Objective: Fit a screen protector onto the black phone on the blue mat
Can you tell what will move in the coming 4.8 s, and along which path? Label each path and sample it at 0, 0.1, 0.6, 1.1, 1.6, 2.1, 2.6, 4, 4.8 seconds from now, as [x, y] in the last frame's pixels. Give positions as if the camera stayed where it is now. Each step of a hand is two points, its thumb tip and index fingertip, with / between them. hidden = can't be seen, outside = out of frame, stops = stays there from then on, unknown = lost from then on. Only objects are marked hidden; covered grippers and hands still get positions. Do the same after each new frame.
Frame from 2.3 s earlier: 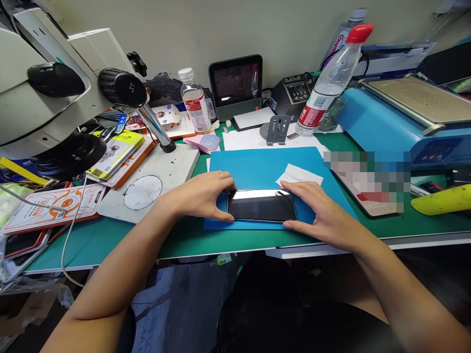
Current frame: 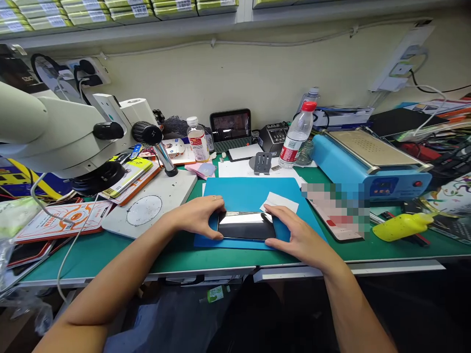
left hand: [221, 237]/[222, 217] [221, 238]/[222, 217] [222, 238]/[222, 217] [223, 239]/[222, 218] [221, 238]/[222, 217] [217, 215]/[223, 213] [217, 211]/[224, 214] [225, 240]/[228, 214] [224, 240]/[227, 214]

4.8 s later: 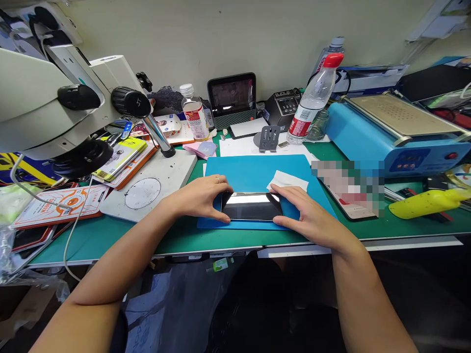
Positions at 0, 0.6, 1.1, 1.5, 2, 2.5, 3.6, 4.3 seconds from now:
white cleaning cloth: [288, 181] [288, 181] [279, 172] [244, 203] [230, 201] [242, 217] [256, 217] [243, 203]
left hand: [229, 222]/[232, 195] [224, 222]/[225, 190] [225, 222]/[222, 194] [218, 204]/[217, 196] [216, 191]/[219, 192] [222, 191]/[222, 193] [230, 204]/[234, 194] [234, 226]/[236, 194]
right hand: [273, 219]/[268, 188] [294, 189]/[292, 176] [278, 175]/[278, 177] [251, 205]/[243, 197] [219, 227]/[226, 206] [226, 244]/[229, 219] [234, 244]/[242, 215] [230, 233]/[236, 201]

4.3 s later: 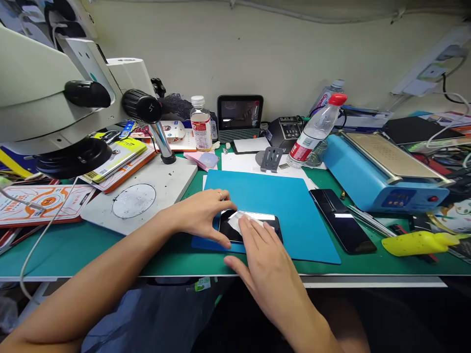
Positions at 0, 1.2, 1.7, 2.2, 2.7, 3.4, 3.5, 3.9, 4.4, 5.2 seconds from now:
white cleaning cloth: [241, 223] [243, 231] [242, 235] [243, 228] [245, 224] [249, 214] [249, 212] [250, 214] [260, 216] [266, 236]
left hand: [233, 249]/[236, 212] [233, 253]/[241, 209] [234, 251]/[241, 208] [238, 238]/[238, 207] [236, 214]/[238, 207] [230, 242]/[237, 210] stops
right hand: [227, 257]/[237, 222] [232, 254]/[241, 227] [229, 267]/[238, 230] [227, 277]/[239, 226] [223, 271]/[242, 221] [224, 246]/[245, 213] [223, 248]/[245, 214] [232, 247]/[249, 213] [247, 247]/[258, 212] [239, 284]/[261, 234]

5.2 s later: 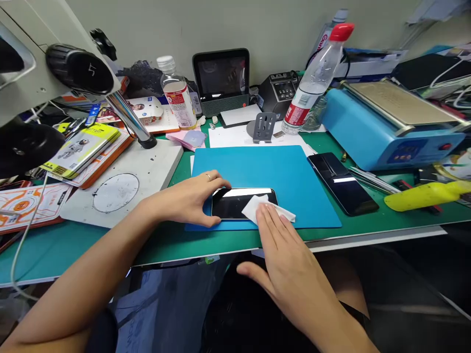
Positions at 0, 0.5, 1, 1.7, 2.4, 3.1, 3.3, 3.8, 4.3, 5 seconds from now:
black smartphone with silver edges: [244, 203] [244, 203] [244, 203] [244, 203] [244, 203] [244, 203] [244, 203] [247, 204] [250, 205] [245, 175]
clear screen protector: [244, 202] [244, 202] [244, 202] [244, 202] [244, 202] [244, 202] [244, 202] [247, 203] [250, 204] [247, 175]
white cleaning cloth: [263, 209] [244, 206] [230, 205] [258, 208] [281, 211] [279, 169] [277, 172] stops
left hand: [220, 218]/[230, 190] [216, 219]/[231, 190] [217, 217]/[230, 190] [217, 219]/[230, 191] [218, 217]/[231, 190] [227, 227]/[233, 190] [226, 224]/[227, 190] [225, 215]/[222, 187] [220, 222]/[219, 189] [249, 197]/[246, 147]
right hand: [237, 259]/[256, 207] [226, 257]/[235, 210] [203, 260]/[215, 211] [238, 251]/[244, 214] [271, 246]/[273, 213] [283, 183]/[273, 177] [281, 197]/[276, 180] [265, 221]/[265, 185] [266, 215]/[265, 193] [256, 210]/[261, 169]

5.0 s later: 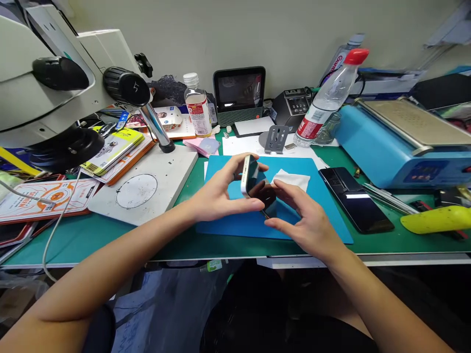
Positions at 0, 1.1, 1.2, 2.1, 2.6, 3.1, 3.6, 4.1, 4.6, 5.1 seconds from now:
black smartphone with silver edges: [258, 184] [255, 188] [254, 188] [258, 190] [259, 188] [259, 188] [255, 190] [255, 190] [250, 190] [249, 190]
clear screen protector: [259, 184] [258, 189] [257, 188] [261, 191] [262, 190] [262, 190] [258, 192] [259, 192] [259, 193] [257, 195]
left hand: [263, 206]/[262, 160] [262, 221]/[262, 160] [263, 221]/[263, 160] [264, 220]/[266, 163] [266, 219]/[266, 160] [265, 217]/[264, 160] [264, 215]/[261, 163] [264, 213]/[260, 167] [261, 214]/[254, 168] [266, 215]/[256, 168]
right hand: [266, 219]/[273, 180] [261, 194]/[251, 154] [258, 192]/[247, 154] [261, 195]/[246, 159] [261, 195]/[246, 161] [260, 193]/[245, 160] [261, 195]/[244, 157] [261, 193]/[248, 147] [263, 209]/[262, 166] [260, 221]/[256, 184]

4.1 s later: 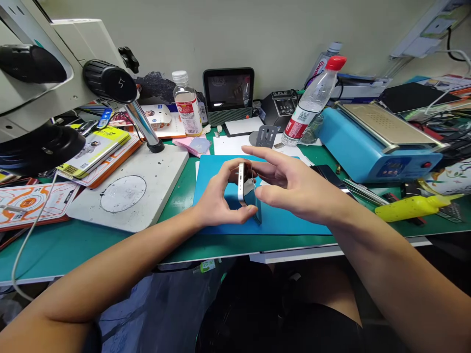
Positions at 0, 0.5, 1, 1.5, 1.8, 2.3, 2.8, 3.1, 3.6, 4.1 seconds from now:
black smartphone with silver edges: [247, 188] [243, 189] [242, 189] [244, 190] [245, 191] [237, 200] [248, 206] stops
clear screen protector: [252, 190] [252, 191] [251, 193] [255, 193] [261, 191] [277, 177] [250, 182] stops
left hand: [257, 211]/[252, 166] [254, 211]/[246, 167] [259, 212]/[249, 167] [260, 216]/[255, 167] [259, 213]/[252, 168] [232, 217]/[228, 181] [235, 223]/[227, 182] [255, 207]/[251, 170] [255, 199]/[251, 179] [247, 194]/[244, 179]
right hand: [254, 191]/[240, 146] [256, 207]/[254, 165] [253, 219]/[248, 182] [258, 221]/[256, 181] [264, 218]/[263, 177] [279, 202]/[277, 169] [260, 198]/[251, 174] [259, 198]/[251, 174] [260, 198]/[251, 174] [258, 191]/[254, 166]

